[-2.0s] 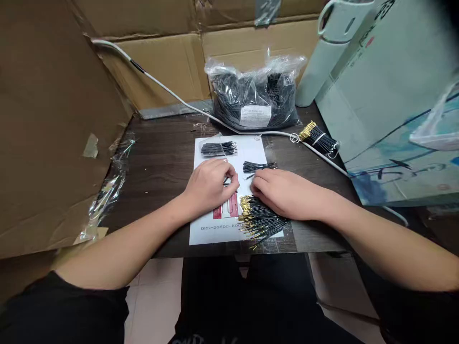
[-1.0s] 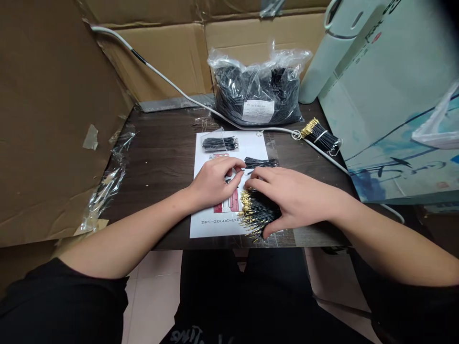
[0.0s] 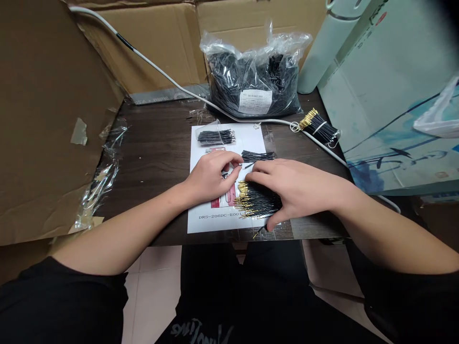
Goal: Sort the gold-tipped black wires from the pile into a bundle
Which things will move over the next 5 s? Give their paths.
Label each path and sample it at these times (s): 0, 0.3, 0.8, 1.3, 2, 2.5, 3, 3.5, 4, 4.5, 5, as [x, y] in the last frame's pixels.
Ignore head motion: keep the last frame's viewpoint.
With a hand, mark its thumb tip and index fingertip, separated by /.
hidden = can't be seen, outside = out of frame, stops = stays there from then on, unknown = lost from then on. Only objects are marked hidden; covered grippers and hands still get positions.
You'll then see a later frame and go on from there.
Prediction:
left hand: [238, 169]/[242, 166] [238, 168]/[242, 166] [238, 169]/[241, 168] [238, 166]/[243, 166] [237, 162]/[242, 163] [236, 159]/[237, 157] [236, 159]/[238, 157] [238, 162]/[241, 162] stops
right hand: [267, 230]/[247, 183] [257, 210]/[249, 186] [254, 202]/[260, 197] [256, 189]/[264, 188] [255, 183]/[262, 184] [263, 163]/[268, 165] [261, 165]/[268, 169] [259, 161]/[264, 167] stops

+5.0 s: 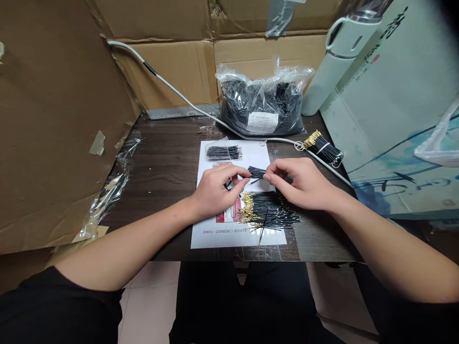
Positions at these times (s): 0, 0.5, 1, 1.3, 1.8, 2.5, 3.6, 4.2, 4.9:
left hand: [247, 179]/[251, 178] [247, 179]/[250, 178] [236, 180]/[235, 177] [233, 180]/[230, 178] [230, 183]/[228, 184] [239, 175]/[239, 176] [245, 172]/[246, 167] [245, 173]/[248, 169] [248, 177]/[250, 173]
right hand: [267, 177]/[270, 182] [266, 178]/[270, 181] [269, 167]/[272, 171] [267, 168]/[269, 171] [270, 180]/[270, 178] [263, 222]/[265, 226] [270, 173]/[268, 175] [271, 173]/[269, 175] [267, 173]/[265, 176]

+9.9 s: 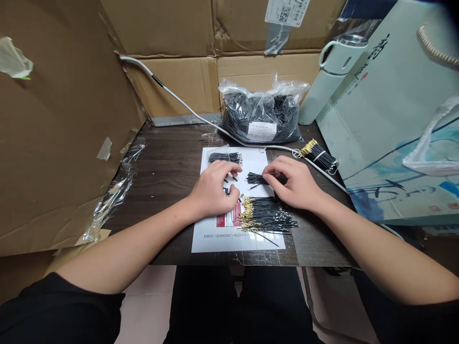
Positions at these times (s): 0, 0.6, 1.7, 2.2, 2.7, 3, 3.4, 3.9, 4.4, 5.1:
left hand: [232, 186]/[241, 176] [236, 182]/[239, 183] [245, 179]/[247, 175] [246, 180]/[249, 177] [248, 182]/[251, 180] [248, 183]/[251, 180] [249, 184]/[250, 176] stops
right hand: [267, 176]/[265, 179] [265, 189]/[261, 188] [269, 180]/[269, 182] [275, 172]/[271, 174] [274, 172]/[270, 174] [269, 177]/[265, 179] [268, 178]/[263, 177] stops

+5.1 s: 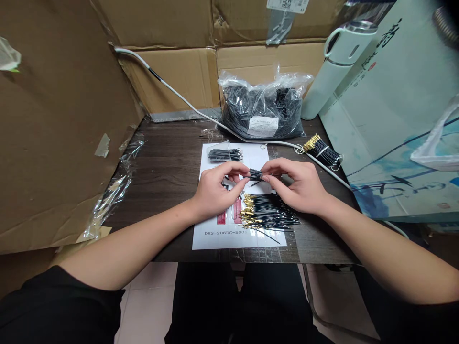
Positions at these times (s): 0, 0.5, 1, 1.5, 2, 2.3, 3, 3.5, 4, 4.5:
left hand: [248, 180]/[249, 173] [247, 179]/[249, 173] [247, 180]/[249, 173] [247, 179]/[249, 175] [244, 176]/[246, 171] [230, 183]/[237, 181] [237, 196]/[239, 197] [241, 193]/[241, 194] [242, 183]/[242, 184] [245, 181]/[245, 182]
right hand: [267, 178]/[263, 174] [267, 178]/[263, 174] [267, 178]/[263, 175] [267, 179]/[263, 174] [268, 178]/[264, 173] [275, 173]/[268, 170] [271, 177]/[265, 174] [270, 178]/[264, 176] [272, 180]/[265, 179] [272, 182]/[264, 183]

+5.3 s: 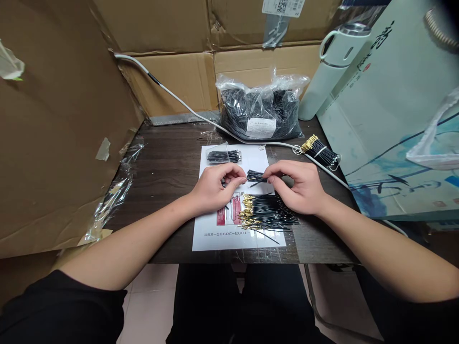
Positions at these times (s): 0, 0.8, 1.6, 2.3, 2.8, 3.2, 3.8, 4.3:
left hand: [244, 180]/[244, 181] [245, 184]/[247, 177] [224, 186]/[226, 184] [226, 205]/[226, 209] [239, 182]/[237, 185] [239, 181]/[237, 184] [239, 187]/[239, 187] [242, 187]/[243, 188]

